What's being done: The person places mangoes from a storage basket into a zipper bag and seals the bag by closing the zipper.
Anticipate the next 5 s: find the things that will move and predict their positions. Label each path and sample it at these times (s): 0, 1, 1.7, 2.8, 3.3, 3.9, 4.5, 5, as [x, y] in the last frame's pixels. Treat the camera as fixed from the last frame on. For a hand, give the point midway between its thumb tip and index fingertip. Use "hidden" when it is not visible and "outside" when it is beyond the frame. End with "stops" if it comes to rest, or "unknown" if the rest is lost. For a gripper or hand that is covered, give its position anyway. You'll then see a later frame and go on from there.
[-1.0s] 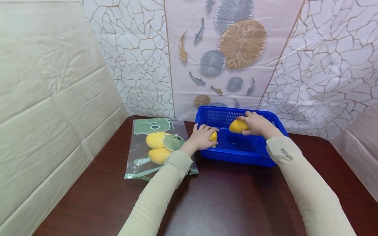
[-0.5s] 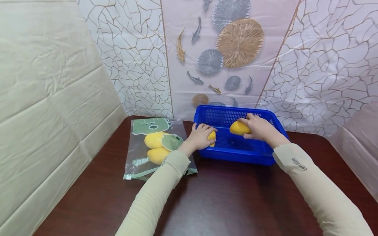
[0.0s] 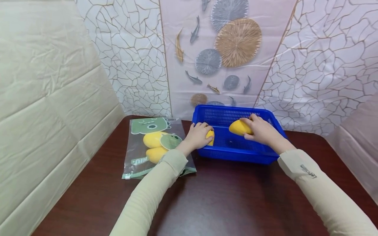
yellow mango: [241, 128] [240, 133] [239, 143] [237, 152] [236, 154] [232, 158] [230, 162] [225, 166]
left hand: [217, 133] [215, 140] [210, 147] [198, 157] [184, 160] [172, 166] [159, 169] [152, 171]
right hand: [245, 127] [247, 131] [246, 142] [242, 152] [242, 155] [238, 159] [235, 163] [230, 166]

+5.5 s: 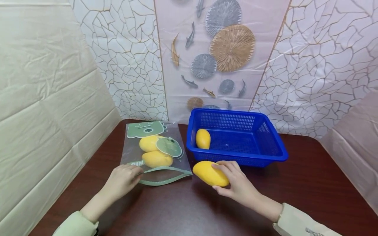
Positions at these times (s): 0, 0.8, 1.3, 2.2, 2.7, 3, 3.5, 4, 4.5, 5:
yellow mango: [211, 174] [184, 181] [172, 185] [172, 185] [162, 184] [161, 180] [162, 175] [165, 173] [164, 171] [162, 163]
left hand: [146, 174] [146, 175] [145, 173] [147, 172] [146, 172] [147, 172] [150, 169] [150, 167] stops
right hand: [215, 175] [190, 183] [176, 185] [175, 187] [167, 186] [165, 184] [167, 178] [168, 181] [166, 180] [163, 172]

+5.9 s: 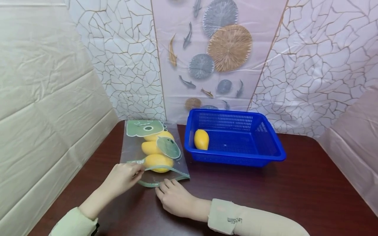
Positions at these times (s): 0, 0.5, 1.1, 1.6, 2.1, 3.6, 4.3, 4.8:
left hand: [146, 171] [146, 171] [145, 175] [144, 175] [143, 174] [185, 142] [202, 136] [209, 138]
right hand: [164, 192] [176, 193] [186, 184] [193, 175] [206, 163] [232, 147] [238, 140] [238, 137]

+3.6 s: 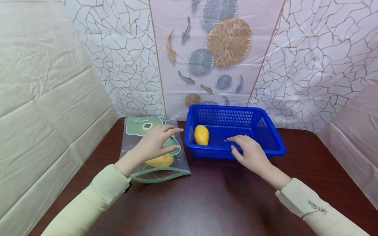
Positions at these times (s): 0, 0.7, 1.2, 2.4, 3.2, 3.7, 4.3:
left hand: [185, 139] [202, 132] [209, 134] [214, 129] [208, 140] stops
right hand: [232, 143] [238, 136] [238, 133] [237, 127] [224, 127] [218, 126] [210, 126]

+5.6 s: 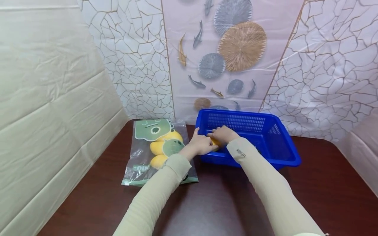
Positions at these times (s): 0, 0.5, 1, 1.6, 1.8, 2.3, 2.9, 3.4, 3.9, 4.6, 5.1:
yellow mango: [215, 141] [223, 137] [227, 136] [232, 134] [233, 133] [237, 134] [239, 133] [242, 134] [245, 135] [246, 137] [245, 139]
right hand: [214, 140] [229, 137] [234, 132] [236, 132] [237, 132] [241, 135] [243, 134] [245, 136] [249, 136] [250, 138] [249, 139]

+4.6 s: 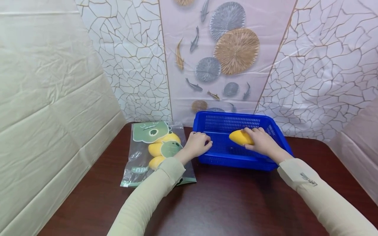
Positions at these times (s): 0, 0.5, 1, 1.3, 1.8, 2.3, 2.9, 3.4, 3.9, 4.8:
yellow mango: [242, 137] [241, 139] [242, 138] [242, 140] [241, 145] [236, 151] [230, 159] [225, 166] [218, 171] [213, 173]
left hand: [214, 143] [215, 144] [215, 144] [214, 146] [211, 152] [208, 162] [202, 169] [193, 169] [181, 168] [158, 172]
right hand: [245, 138] [245, 139] [245, 138] [245, 140] [243, 144] [239, 150] [234, 159] [229, 166] [222, 172] [217, 174]

